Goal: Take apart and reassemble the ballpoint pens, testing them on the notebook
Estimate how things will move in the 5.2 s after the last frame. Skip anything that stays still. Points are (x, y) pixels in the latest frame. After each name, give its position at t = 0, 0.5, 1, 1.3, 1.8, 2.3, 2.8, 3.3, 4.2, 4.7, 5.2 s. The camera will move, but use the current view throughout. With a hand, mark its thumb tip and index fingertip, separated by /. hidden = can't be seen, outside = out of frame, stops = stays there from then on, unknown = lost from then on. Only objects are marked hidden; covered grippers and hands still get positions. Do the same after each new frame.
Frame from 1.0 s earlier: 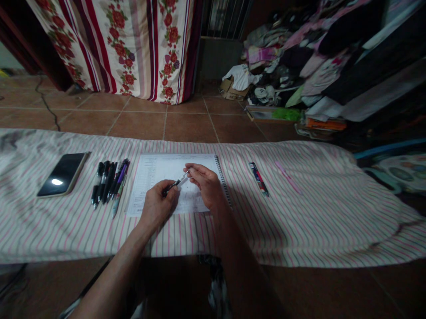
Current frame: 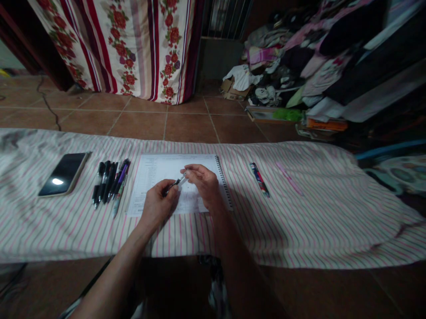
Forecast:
small clear pen tip piece: (184, 175) (184, 176) (184, 176) (184, 175) (188, 168) (208, 173) (205, 166) (195, 169) (191, 171) (189, 174) (187, 177)
right hand: (186, 171)/(185, 168) (186, 172)/(184, 168) (185, 172)/(183, 170) (185, 172)/(183, 171) (195, 167)/(191, 164) (211, 173)/(209, 171) (206, 171)/(202, 163) (199, 166)/(198, 164) (196, 167)/(193, 163) (194, 170)/(191, 165) (190, 172)/(187, 167)

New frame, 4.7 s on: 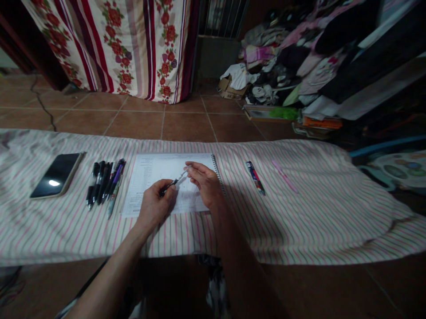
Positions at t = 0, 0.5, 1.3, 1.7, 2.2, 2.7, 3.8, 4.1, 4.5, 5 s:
small clear pen tip piece: (185, 173) (182, 176) (182, 176) (182, 177) (181, 179) (180, 182) (182, 179) (181, 178) (181, 179) (182, 182)
left hand: (177, 187)/(176, 186) (177, 187)/(176, 186) (175, 187)/(175, 186) (174, 187)/(174, 185) (170, 188)/(172, 185) stops
right hand: (189, 169)/(186, 164) (185, 171)/(182, 166) (183, 173)/(182, 169) (183, 174)/(182, 169) (183, 177)/(184, 176) (181, 177)/(187, 183) (187, 170)/(181, 167) (185, 174)/(180, 173) (185, 176)/(182, 178) (184, 174)/(191, 187)

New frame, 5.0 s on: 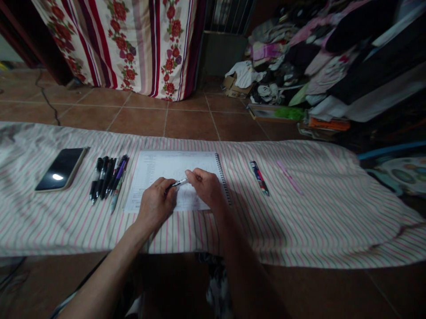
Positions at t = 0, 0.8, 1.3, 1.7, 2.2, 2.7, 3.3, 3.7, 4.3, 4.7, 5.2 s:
black ballpoint pen: (174, 184) (173, 182) (174, 183) (173, 182) (175, 182) (175, 182) (179, 185) (189, 284) hidden hidden hidden
small clear pen tip piece: (185, 180) (184, 179) (184, 178) (184, 178) (185, 179) (185, 178) (191, 181) (218, 274) hidden hidden hidden
left hand: (173, 187)/(177, 184) (173, 186)/(175, 182) (173, 186)/(176, 183) (173, 185)/(175, 183) (174, 186)/(177, 183) (174, 186)/(177, 183) (179, 189)/(182, 185) (192, 293)/(201, 275) unknown
right hand: (187, 172)/(194, 185) (186, 173)/(186, 176) (186, 171)/(189, 182) (187, 173)/(184, 174) (187, 171)/(191, 181) (188, 171)/(187, 176) (194, 177)/(191, 174) (228, 274)/(217, 252) unknown

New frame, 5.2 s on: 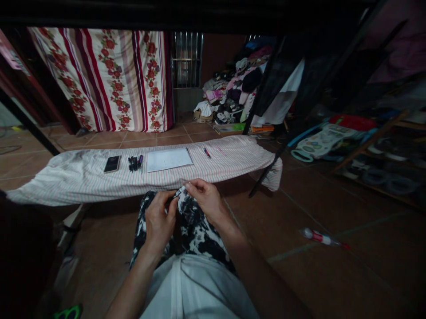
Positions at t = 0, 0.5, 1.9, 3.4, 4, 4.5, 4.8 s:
black ballpoint pen: (174, 196) (162, 209) (176, 202) (179, 198) stops
small clear pen tip piece: (183, 188) (170, 200) (184, 193) (187, 187) (187, 187) (189, 185) hidden
left hand: (176, 199)/(178, 196) (166, 209)/(169, 206) (178, 203)/(180, 201) (182, 198)/(183, 197) (183, 198)/(183, 196) (179, 199)/(181, 196) (181, 198)/(184, 200)
right hand: (185, 186)/(185, 187) (174, 196)/(173, 190) (187, 190)/(186, 189) (190, 185)/(186, 185) stops

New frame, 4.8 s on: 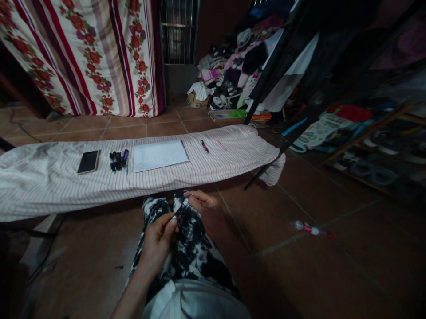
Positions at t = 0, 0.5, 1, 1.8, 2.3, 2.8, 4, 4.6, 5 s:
black ballpoint pen: (175, 215) (173, 211) (174, 210) (173, 212) (177, 215) (177, 214) (194, 151) (172, 149) (160, 145)
left hand: (176, 218)/(180, 216) (172, 219)/(175, 209) (171, 220)/(175, 211) (172, 215)/(173, 206) (171, 230)/(180, 214) (176, 241)/(179, 217) (160, 172)/(161, 169) (160, 169)/(161, 164) (159, 168)/(161, 164)
right hand: (188, 197)/(183, 196) (187, 197)/(182, 197) (188, 197)/(183, 197) (180, 211)/(173, 205) (181, 204)/(173, 196) (175, 207)/(169, 197) (184, 149)/(184, 151) (162, 150)/(162, 151) (153, 148)/(153, 153)

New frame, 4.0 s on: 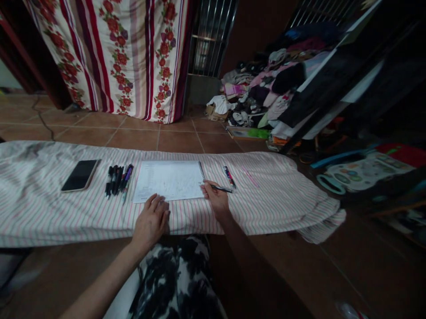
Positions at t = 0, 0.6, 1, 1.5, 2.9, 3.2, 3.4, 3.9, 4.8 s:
black ballpoint pen: (219, 187) (187, 175) (172, 166) (171, 168) (192, 175) (227, 181) (227, 183) (221, 184) (241, 179)
left hand: (166, 211)/(169, 206) (167, 203)/(169, 195) (165, 202)/(169, 195) (165, 201)/(169, 195) (164, 202)/(168, 195) stops
right hand: (205, 183)/(203, 182) (174, 175)/(173, 175) (163, 169)/(161, 174) (160, 173)/(160, 176) (180, 174)/(179, 177) (215, 177)/(211, 183) (216, 179)/(212, 184) (209, 182)/(206, 184) unknown

